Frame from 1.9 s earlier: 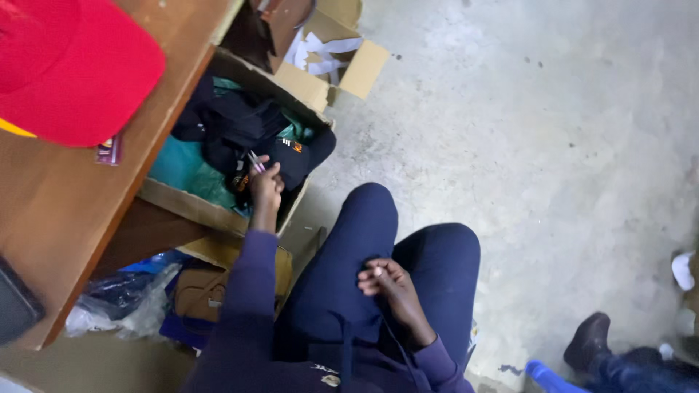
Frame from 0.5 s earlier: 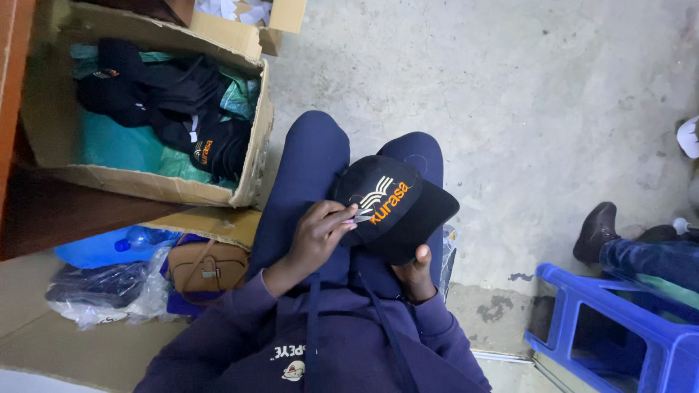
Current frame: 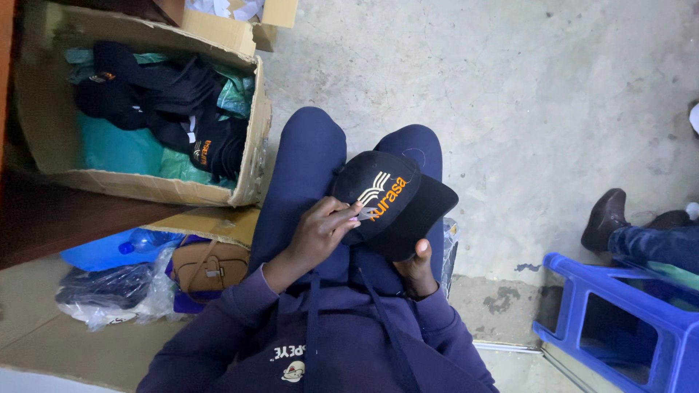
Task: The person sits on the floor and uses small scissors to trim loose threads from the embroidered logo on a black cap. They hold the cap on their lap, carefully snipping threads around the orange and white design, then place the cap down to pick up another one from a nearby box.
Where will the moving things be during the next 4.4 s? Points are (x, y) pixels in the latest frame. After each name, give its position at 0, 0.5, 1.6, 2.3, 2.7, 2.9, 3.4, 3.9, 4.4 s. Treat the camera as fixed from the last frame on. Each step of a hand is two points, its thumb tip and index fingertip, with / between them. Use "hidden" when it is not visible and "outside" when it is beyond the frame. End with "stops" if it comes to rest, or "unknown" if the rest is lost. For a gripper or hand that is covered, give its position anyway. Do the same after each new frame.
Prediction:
small pink thread snips: (359, 216) (357, 216) (353, 210) (354, 208) (356, 206) (356, 205) (351, 202) (348, 205) (350, 209)
right hand: (426, 246)/(398, 216) (429, 248)/(402, 220) (428, 240)/(393, 223) (437, 238)/(399, 218) (440, 236)/(401, 214) (441, 235)/(402, 212) (439, 236)/(402, 212) stops

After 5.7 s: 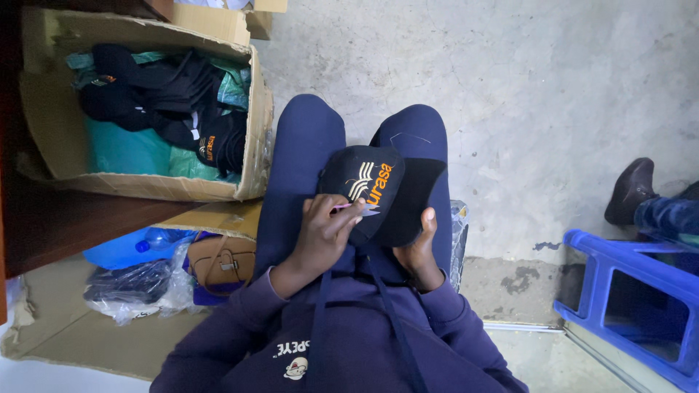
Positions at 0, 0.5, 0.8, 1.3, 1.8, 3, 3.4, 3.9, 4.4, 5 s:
black cap with orange and white logo: (383, 193) (384, 193) (383, 194) (382, 194) (383, 194) (390, 177) (392, 179) (387, 180) (386, 182) (386, 175)
small pink thread snips: (358, 209) (354, 207) (352, 210) (360, 209) (354, 207) (359, 194) (361, 193) (359, 195) (356, 194) (353, 194)
left hand: (358, 224)/(365, 210) (354, 220)/(361, 208) (353, 223)/(357, 208) (362, 224)/(368, 209) (355, 219)/(362, 208) (362, 210)/(367, 193) (363, 210)/(371, 194) (356, 207)/(367, 201) (357, 207)/(364, 199) (354, 209)/(358, 191)
right hand: (433, 218)/(399, 191) (433, 217)/(400, 189) (435, 218)/(398, 194) (430, 219)/(400, 192) (432, 218)/(399, 192) (420, 229)/(403, 189) (423, 229)/(406, 187) (425, 230)/(407, 194) (420, 231)/(405, 201) (393, 263)/(392, 208)

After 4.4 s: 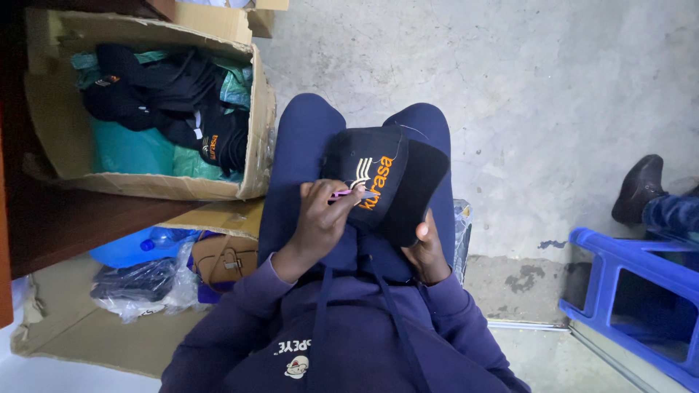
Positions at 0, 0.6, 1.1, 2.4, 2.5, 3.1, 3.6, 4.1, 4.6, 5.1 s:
black cap with orange and white logo: (387, 181) (388, 174) (384, 181) (371, 178) (371, 181) (373, 176) (367, 180) (370, 179) (374, 176) (376, 177)
small pink thread snips: (356, 194) (352, 195) (356, 191) (332, 196) (301, 168) (359, 206) (358, 199) stops
left hand: (357, 207)/(365, 199) (354, 210)/(358, 192) (361, 208)/(364, 193) (344, 207)/(348, 207) (320, 189)/(318, 189) (360, 220)/(359, 187) (360, 217)/(353, 194) stops
right hand: (422, 231)/(406, 200) (395, 263)/(394, 208) (420, 231)/(399, 200) (378, 261)/(380, 216) (377, 262)/(380, 215) (377, 257)/(384, 207) (366, 264)/(371, 216) (371, 261)/(376, 214) (381, 257)/(383, 206) (385, 254)/(387, 206)

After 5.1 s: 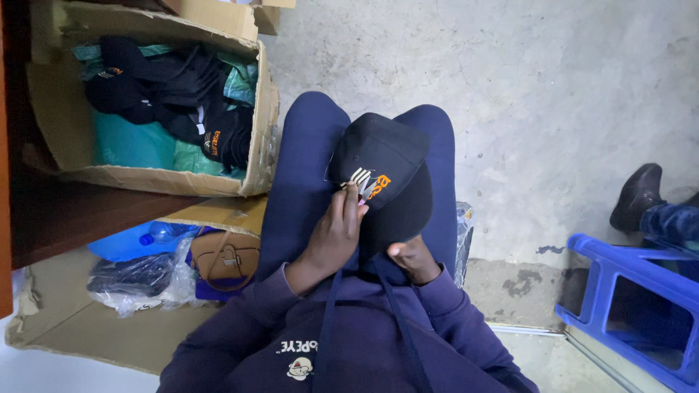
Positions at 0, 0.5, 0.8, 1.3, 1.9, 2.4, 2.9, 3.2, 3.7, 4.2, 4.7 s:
small pink thread snips: (365, 194) (369, 197) (361, 192) (356, 198) (351, 188) (369, 193) (367, 192) (350, 185) (319, 176) (355, 191) (361, 186)
left hand: (369, 212)/(357, 189) (375, 214)/(361, 191) (360, 212)/(358, 190) (353, 199)/(362, 187) (364, 193)/(366, 184) (362, 190)/(365, 187) (370, 196)/(358, 195) (364, 196)/(351, 193) (333, 174)/(333, 167) (353, 203)/(359, 180) (357, 200)/(364, 176)
right hand: (389, 254)/(391, 207) (382, 260)/(385, 214) (378, 260)/(381, 211) (378, 261)/(381, 213) (380, 257)/(380, 212) (380, 261)/(380, 213) (377, 261)/(378, 215) (384, 258)/(384, 211) (408, 246)/(396, 206) (414, 243)/(399, 212) (417, 235)/(396, 204)

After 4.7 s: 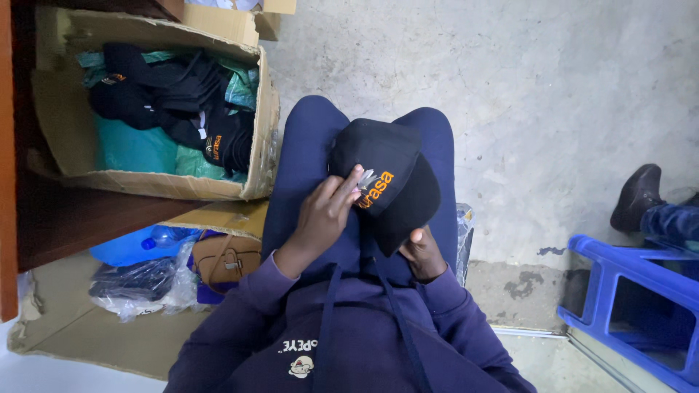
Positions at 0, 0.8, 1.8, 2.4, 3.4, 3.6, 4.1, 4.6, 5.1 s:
small pink thread snips: (362, 186) (331, 171) (357, 182) (352, 184) (352, 189) (352, 188) (350, 188) (351, 183) (354, 192)
left hand: (358, 200)/(364, 176) (331, 189)/(326, 154) (356, 200)/(365, 185) (351, 199)/(358, 183) (350, 205)/(355, 187) (352, 205)/(355, 187) (353, 204)/(354, 187) (350, 194)/(353, 175) (355, 210)/(367, 196)
right hand: (417, 234)/(396, 203) (444, 211)/(412, 186) (446, 208)/(408, 184) (440, 215)/(405, 195) (456, 200)/(410, 181) (454, 197)/(406, 177) (455, 194)/(411, 176) (451, 195)/(402, 175) (453, 197)/(416, 178)

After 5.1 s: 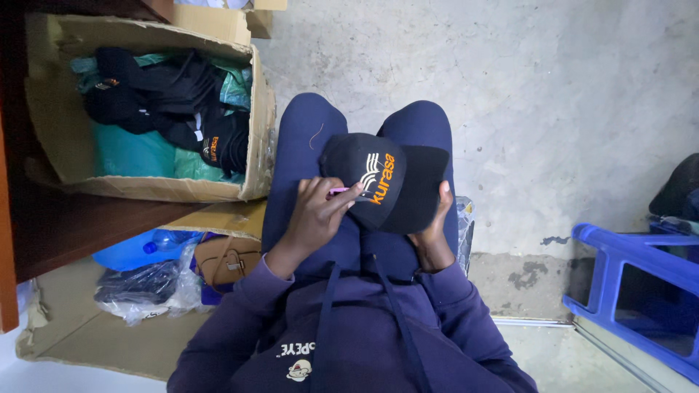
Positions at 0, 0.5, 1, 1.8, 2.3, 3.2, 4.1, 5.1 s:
black cap with orange and white logo: (384, 182) (384, 182) (384, 183) (381, 175) (381, 167) stops
small pink thread snips: (351, 191) (351, 192) (356, 195) (363, 207) (353, 186) stops
left hand: (353, 209)/(364, 194) (352, 211)/(361, 199) (356, 215)/(365, 203) (377, 229)/(377, 187) (361, 204)/(368, 179) (358, 203)/(367, 180) (353, 197)/(365, 185) (357, 199)/(366, 187)
right hand: (452, 192)/(414, 174) (450, 190)/(410, 175) (449, 188)/(408, 170) (397, 248)/(394, 195) (392, 241)/(395, 190) stops

